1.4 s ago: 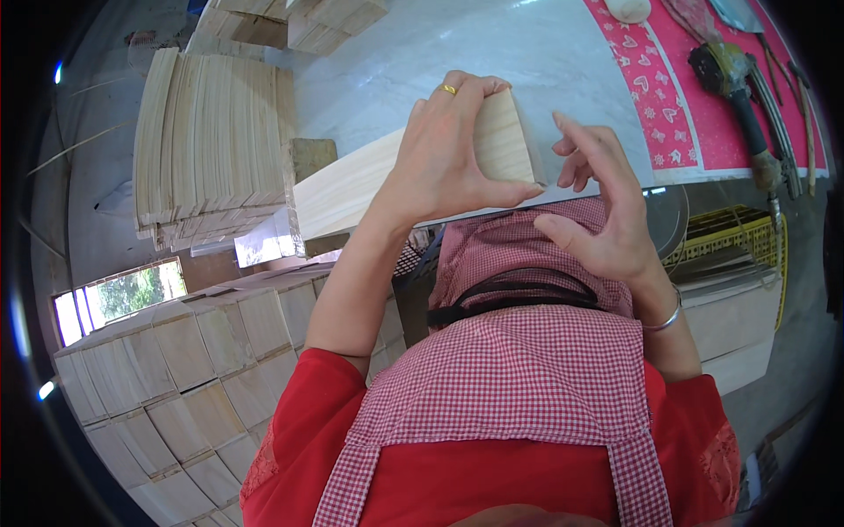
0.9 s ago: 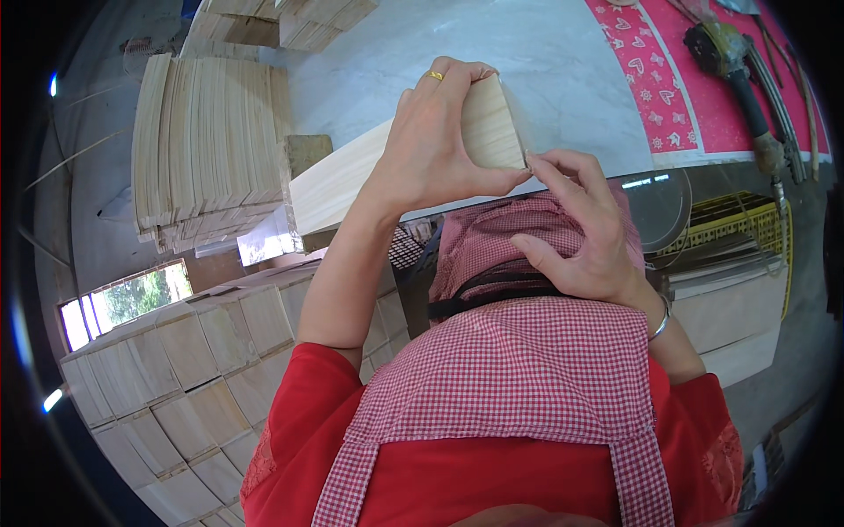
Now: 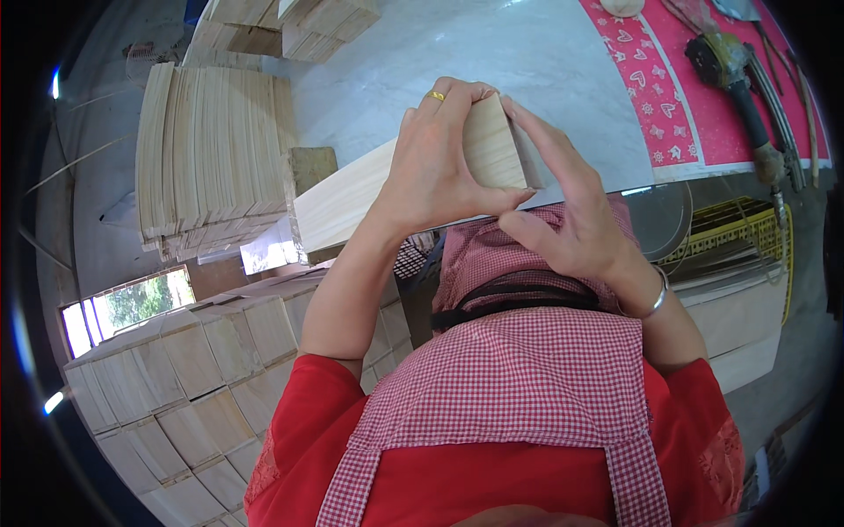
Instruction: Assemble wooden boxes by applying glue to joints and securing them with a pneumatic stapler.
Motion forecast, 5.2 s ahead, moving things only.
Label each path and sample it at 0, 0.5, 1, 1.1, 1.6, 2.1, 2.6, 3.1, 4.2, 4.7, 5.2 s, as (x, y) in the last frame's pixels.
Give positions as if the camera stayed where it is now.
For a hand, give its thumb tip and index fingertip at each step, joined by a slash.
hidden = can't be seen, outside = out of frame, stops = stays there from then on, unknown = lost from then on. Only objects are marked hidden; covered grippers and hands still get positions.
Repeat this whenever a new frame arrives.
light wooden box frame (long board with end panels): (411, 174) (409, 177) (403, 179) (403, 177) (402, 166) (396, 170) (402, 166) (403, 167) (406, 191) (467, 176) (483, 163)
yellow and black pneumatic stapler: (733, 86) (733, 86) (729, 61) (732, 43) (665, 137) (616, 142) (528, 183) (473, 83) (750, 40) (721, 74) (720, 102)
white glue bottle with red nozzle: (622, 5) (622, 5) (622, 5) (622, 5) (622, 5) (622, 5) (622, 5) (622, 5) (622, 5) (622, 5) outside
left hand: (514, 187)/(490, 97) (521, 185)/(494, 94) (534, 173)/(499, 84) (536, 172)/(499, 82) (541, 174)/(500, 79) (536, 181)/(497, 88) (539, 168)/(491, 87) (543, 181)/(492, 104) (417, 169)/(404, 150) (509, 202)/(499, 179) (537, 179)/(511, 128)
right hand: (503, 219)/(520, 108) (651, 181)/(662, 123) (744, 100)/(753, 72) (749, 90)/(757, 69) (709, 170)/(716, 111) (699, 168)/(674, 108) (650, 187)/(644, 111) (602, 77)/(602, 7) (773, 83)/(771, 44) (729, 56)/(740, 24) outside

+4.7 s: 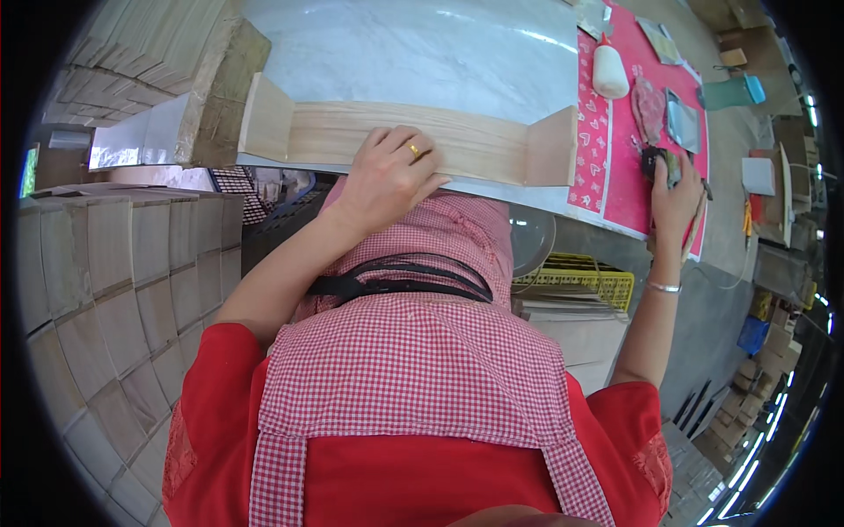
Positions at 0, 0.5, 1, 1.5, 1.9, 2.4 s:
light wooden box frame (long board with end panels): (411, 137) (419, 134) (412, 114) (411, 125) (422, 117) (421, 116)
yellow and black pneumatic stapler: (659, 171) (650, 186) stops
white glue bottle with red nozzle: (608, 69) (626, 70) (443, 112) (313, 141) (317, 111) (335, 51)
left hand: (439, 178)/(441, 154) (465, 170)/(466, 117) (472, 150)/(467, 102) (470, 149)/(462, 98) (479, 150)/(461, 90) (473, 160)/(451, 96)
right hand: (657, 161)/(682, 149) (616, 66)/(641, 80) (503, 111)/(533, 72) (357, 155)/(390, 65) (360, 124)/(382, 44) (367, 65)/outside

